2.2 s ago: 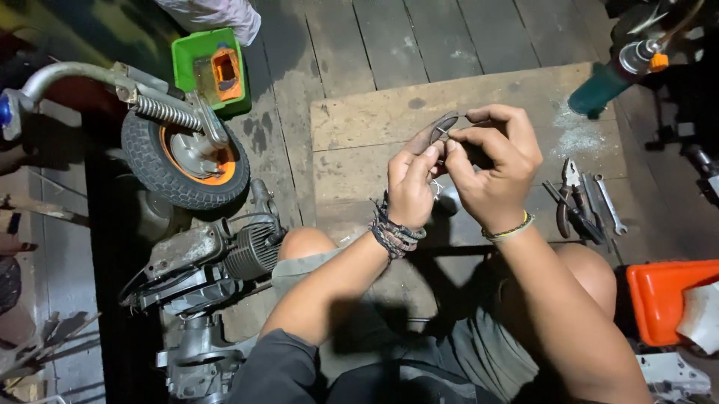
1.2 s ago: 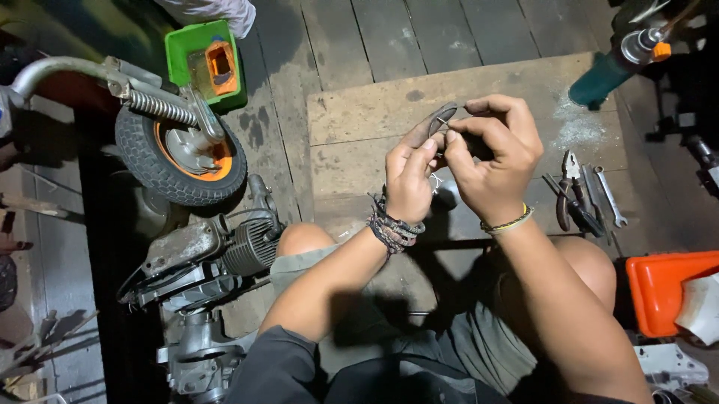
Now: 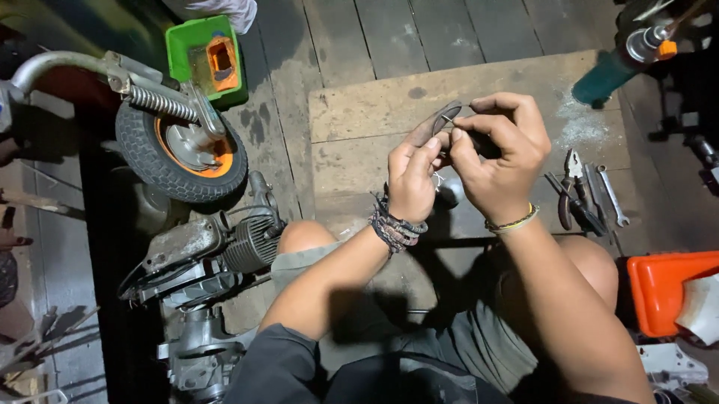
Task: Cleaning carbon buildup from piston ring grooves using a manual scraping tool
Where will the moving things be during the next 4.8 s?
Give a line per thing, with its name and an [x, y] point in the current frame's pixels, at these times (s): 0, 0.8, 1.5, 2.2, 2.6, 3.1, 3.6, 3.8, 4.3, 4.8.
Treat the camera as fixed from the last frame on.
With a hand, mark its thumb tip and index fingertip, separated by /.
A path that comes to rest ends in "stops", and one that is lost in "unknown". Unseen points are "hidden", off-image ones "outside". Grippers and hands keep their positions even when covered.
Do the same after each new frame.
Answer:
right hand: [464, 123]/[460, 119] [459, 125]/[453, 123] [464, 125]/[457, 124] [458, 128]/[454, 125] [462, 126]/[456, 123] [461, 125]/[458, 122] [477, 114]/[474, 113] [469, 112]/[469, 111] [467, 120]/[465, 119] [468, 120]/[467, 116]

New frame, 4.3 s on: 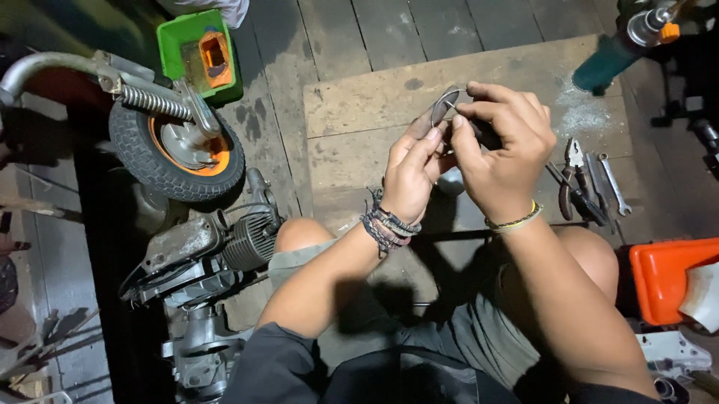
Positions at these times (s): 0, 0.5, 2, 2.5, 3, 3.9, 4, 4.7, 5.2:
thin metal piston ring: [447, 114] [449, 114] [450, 119] [447, 118] [447, 118] [451, 113] [449, 111] [442, 114] [429, 131]
black-handled scraping tool with thin metal tip: [482, 130] [483, 132] [482, 133] [481, 133] [482, 134] [480, 125] [477, 126] [470, 130] [451, 139]
left hand: [438, 129]/[447, 102] [439, 127]/[448, 98] [443, 125]/[452, 95] [441, 127]/[447, 93] [437, 128]/[445, 99] [443, 123]/[451, 98] [435, 122]/[443, 110] [430, 118]/[436, 116] [418, 131]/[418, 144]
right hand: [461, 112]/[459, 111] [462, 112]/[461, 109] [460, 114]/[458, 111] [460, 116]/[458, 111] [459, 115]/[458, 113] [458, 112]/[458, 106] [454, 114]/[454, 107] [455, 122]/[452, 117] [436, 136]/[446, 135]

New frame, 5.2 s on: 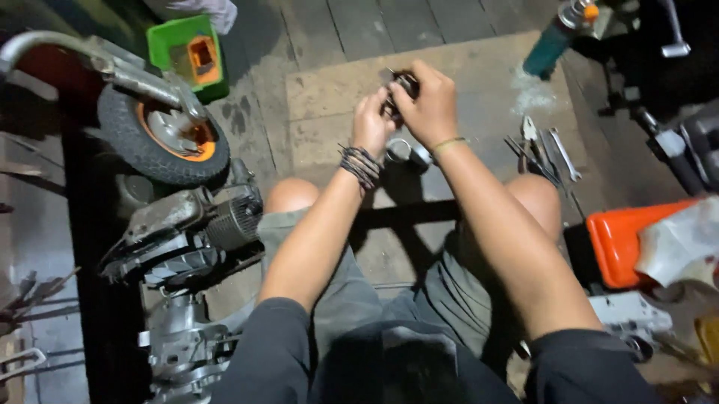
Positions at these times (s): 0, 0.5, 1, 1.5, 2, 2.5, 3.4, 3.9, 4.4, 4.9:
thin metal piston ring: [392, 90] [386, 76] [383, 79] [397, 81] stops
black-handled scraping tool with thin metal tip: [408, 86] [404, 77] [397, 79] [428, 83] [428, 70] [431, 68] [417, 75] stops
left hand: [382, 90]/[383, 103] [371, 76]/[385, 75] [369, 84]/[379, 89] [383, 84]/[397, 72] [386, 80]/[396, 66] [385, 84]/[396, 68] [385, 83]/[393, 66] [384, 86]/[393, 69] stops
right hand: [395, 84]/[403, 82] [386, 72]/[385, 62] [379, 75]/[380, 67] [412, 75]/[413, 68] [410, 59]/[409, 54] [414, 53]/[411, 52] [400, 60]/[399, 58] [400, 65]/[398, 65] stops

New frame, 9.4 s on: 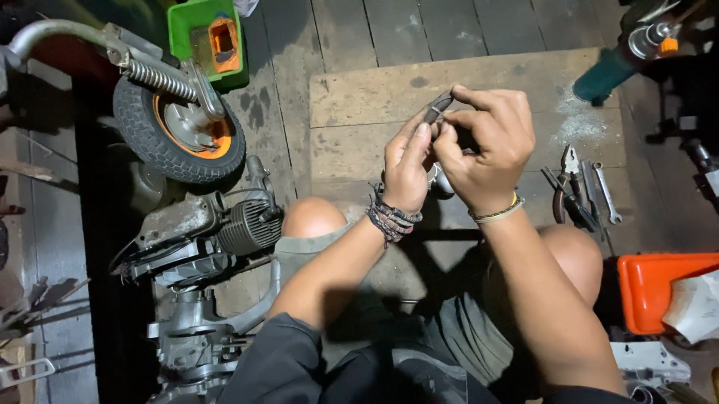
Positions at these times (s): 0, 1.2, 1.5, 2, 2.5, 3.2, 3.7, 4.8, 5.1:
left hand: [425, 124]/[435, 101] [417, 121]/[429, 98] [417, 118]/[428, 97] [427, 121]/[440, 102] [433, 122]/[445, 101] [424, 125]/[435, 104] [429, 126]/[443, 105] [439, 125]/[451, 100] [433, 127]/[445, 102]

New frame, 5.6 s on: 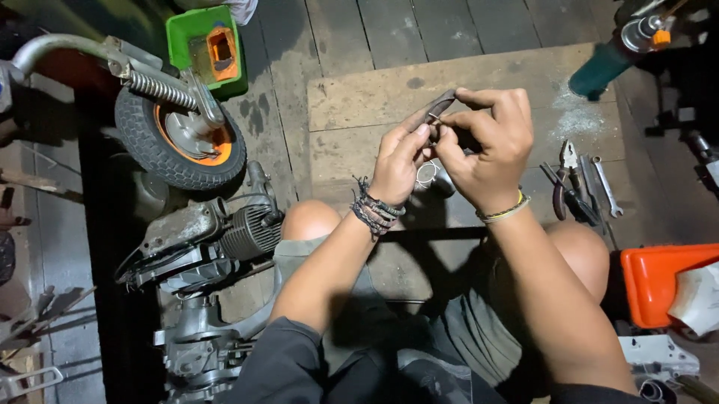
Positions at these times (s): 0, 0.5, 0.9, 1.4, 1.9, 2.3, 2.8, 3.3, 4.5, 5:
left hand: [427, 128]/[438, 104] [424, 128]/[435, 108] [421, 126]/[432, 106] [421, 125]/[432, 106] [425, 129]/[434, 111] [428, 127]/[440, 106] [428, 127]/[438, 107] [426, 127]/[434, 102] [419, 127]/[429, 99] [417, 123]/[426, 93]

